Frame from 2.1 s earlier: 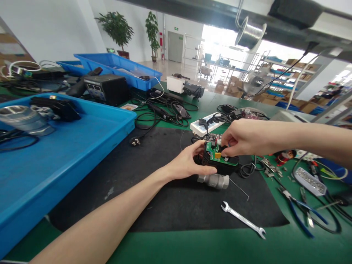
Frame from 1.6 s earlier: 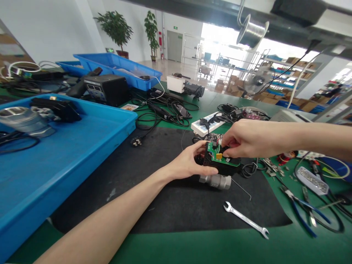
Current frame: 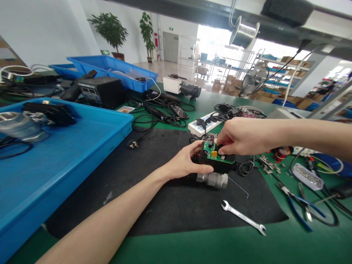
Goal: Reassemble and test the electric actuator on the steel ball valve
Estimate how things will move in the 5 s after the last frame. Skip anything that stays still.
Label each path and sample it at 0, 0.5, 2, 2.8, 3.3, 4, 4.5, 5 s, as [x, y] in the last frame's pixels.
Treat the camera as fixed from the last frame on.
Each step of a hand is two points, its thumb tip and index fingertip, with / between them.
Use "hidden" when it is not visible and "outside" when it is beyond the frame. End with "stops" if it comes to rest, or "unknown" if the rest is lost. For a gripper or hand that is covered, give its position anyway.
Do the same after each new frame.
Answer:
steel ball valve with black electric actuator: [215, 165] [214, 165] [215, 162] [204, 161] [195, 162] [203, 160] [206, 161] [206, 161]
left hand: [213, 171]/[214, 145] [214, 171]/[214, 145] [214, 166]/[214, 143] [191, 168]/[200, 146] [183, 164]/[190, 141] [191, 164]/[196, 136] [195, 166]/[199, 137] [185, 135]/[189, 134]
right hand: [224, 151]/[236, 154] [224, 150]/[234, 153] [220, 147]/[231, 150] [211, 188]/[210, 164] [203, 189]/[205, 163] [212, 183]/[211, 161] stops

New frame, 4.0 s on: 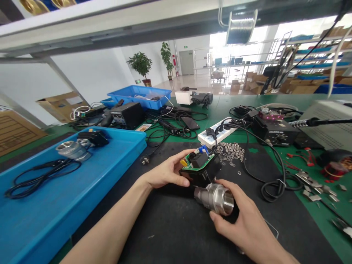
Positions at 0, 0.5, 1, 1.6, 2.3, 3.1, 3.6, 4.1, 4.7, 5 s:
steel ball valve with black electric actuator: [206, 181] [210, 183] [209, 184] [209, 184] [210, 186] [211, 181] [208, 178] [197, 181] [193, 191] [189, 183]
left hand: [190, 187]/[198, 152] [192, 191]/[200, 153] [181, 155]/[189, 151] [181, 152]/[186, 153] [183, 155]/[188, 155] [184, 159]/[193, 150] [195, 175]/[199, 150] [184, 173]/[199, 152] [175, 175]/[200, 155] [174, 158]/[202, 156]
right hand: [218, 212]/[217, 183] [214, 211]/[219, 184] [216, 209]/[221, 184] [215, 211]/[220, 185] [219, 211]/[220, 186] [217, 208]/[221, 183] [209, 214]/[216, 184] [206, 217]/[206, 188] [204, 231]/[191, 208] [206, 228]/[195, 204]

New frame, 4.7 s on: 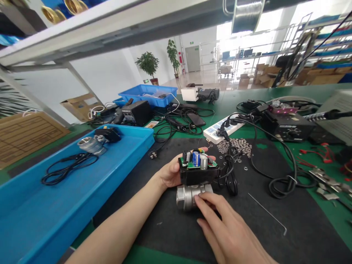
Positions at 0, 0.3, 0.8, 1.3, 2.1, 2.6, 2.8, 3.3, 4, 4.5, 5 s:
steel ball valve with black electric actuator: [197, 183] [193, 176] stops
left hand: [179, 167]/[204, 150] [178, 151]/[206, 150] [180, 149]/[206, 150] [179, 148]/[206, 150] [176, 140]/[204, 148] stops
right hand: [207, 221]/[195, 198] [209, 218]/[198, 195] [210, 218]/[200, 196] [211, 216]/[202, 200] [210, 216]/[204, 208] [209, 214]/[204, 209] [210, 215]/[204, 210] [209, 216]/[204, 213] [210, 216]/[204, 214] stops

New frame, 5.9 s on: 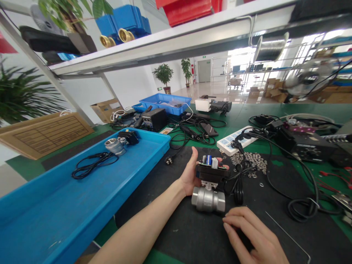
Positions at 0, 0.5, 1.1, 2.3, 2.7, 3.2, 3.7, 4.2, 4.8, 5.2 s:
steel ball valve with black electric actuator: [210, 184] [209, 184] [219, 190] [261, 251] [262, 235] [266, 224] [272, 230] [270, 229] [271, 219] [270, 219]
left hand: [195, 149]/[221, 160] [195, 149]/[221, 160] [201, 149]/[222, 159] [260, 233]/[273, 219] [257, 224]/[265, 217] [266, 210]/[268, 204] [271, 218]/[269, 211] [267, 215]/[269, 208] [259, 201]/[258, 189] [252, 200]/[255, 192]
right hand: [231, 227]/[227, 226] [230, 229]/[226, 226] [233, 220]/[239, 197] outside/[253, 199] [284, 236]/[256, 191] [285, 217]/[260, 191] [289, 224]/[262, 194] [290, 221]/[263, 194] [294, 214]/[265, 190] [290, 220]/[267, 189]

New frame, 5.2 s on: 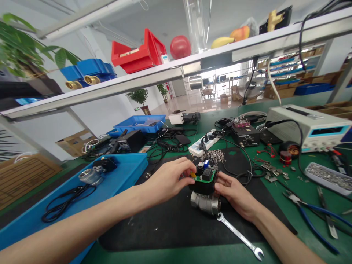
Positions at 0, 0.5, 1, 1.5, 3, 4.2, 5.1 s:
steel ball valve with black electric actuator: [205, 188] [205, 189] [205, 190] [204, 191] [188, 187] stops
left hand: [193, 181]/[195, 175] [198, 174]/[198, 169] [199, 178]/[202, 175] [199, 179]/[203, 179] [167, 179]/[177, 177] [162, 182]/[173, 177] [162, 183]/[174, 178]
right hand: [214, 185]/[207, 172] [215, 186]/[208, 172] [214, 189]/[208, 172] [214, 190]/[207, 174] [189, 191]/[181, 177] [188, 191]/[182, 182] [188, 192]/[181, 182]

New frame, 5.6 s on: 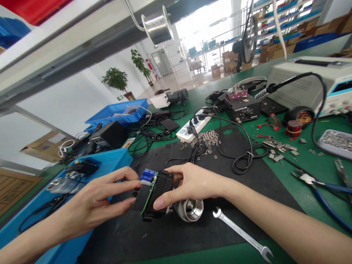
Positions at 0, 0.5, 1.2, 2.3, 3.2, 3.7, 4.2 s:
steel ball valve with black electric actuator: [165, 198] [164, 199] [165, 199] [168, 195] [169, 205] [182, 188] [188, 177]
left hand: [129, 196]/[149, 184] [132, 199]/[146, 192] [130, 198]/[148, 186] [137, 190]/[153, 184] [142, 200]/[159, 185] [168, 199]/[169, 150] [184, 172]/[180, 145]
right hand: [161, 215]/[160, 192] [157, 218]/[156, 194] [161, 216]/[156, 193] [168, 199]/[157, 182] [182, 208]/[161, 179] [195, 184]/[180, 170] [197, 160]/[195, 152]

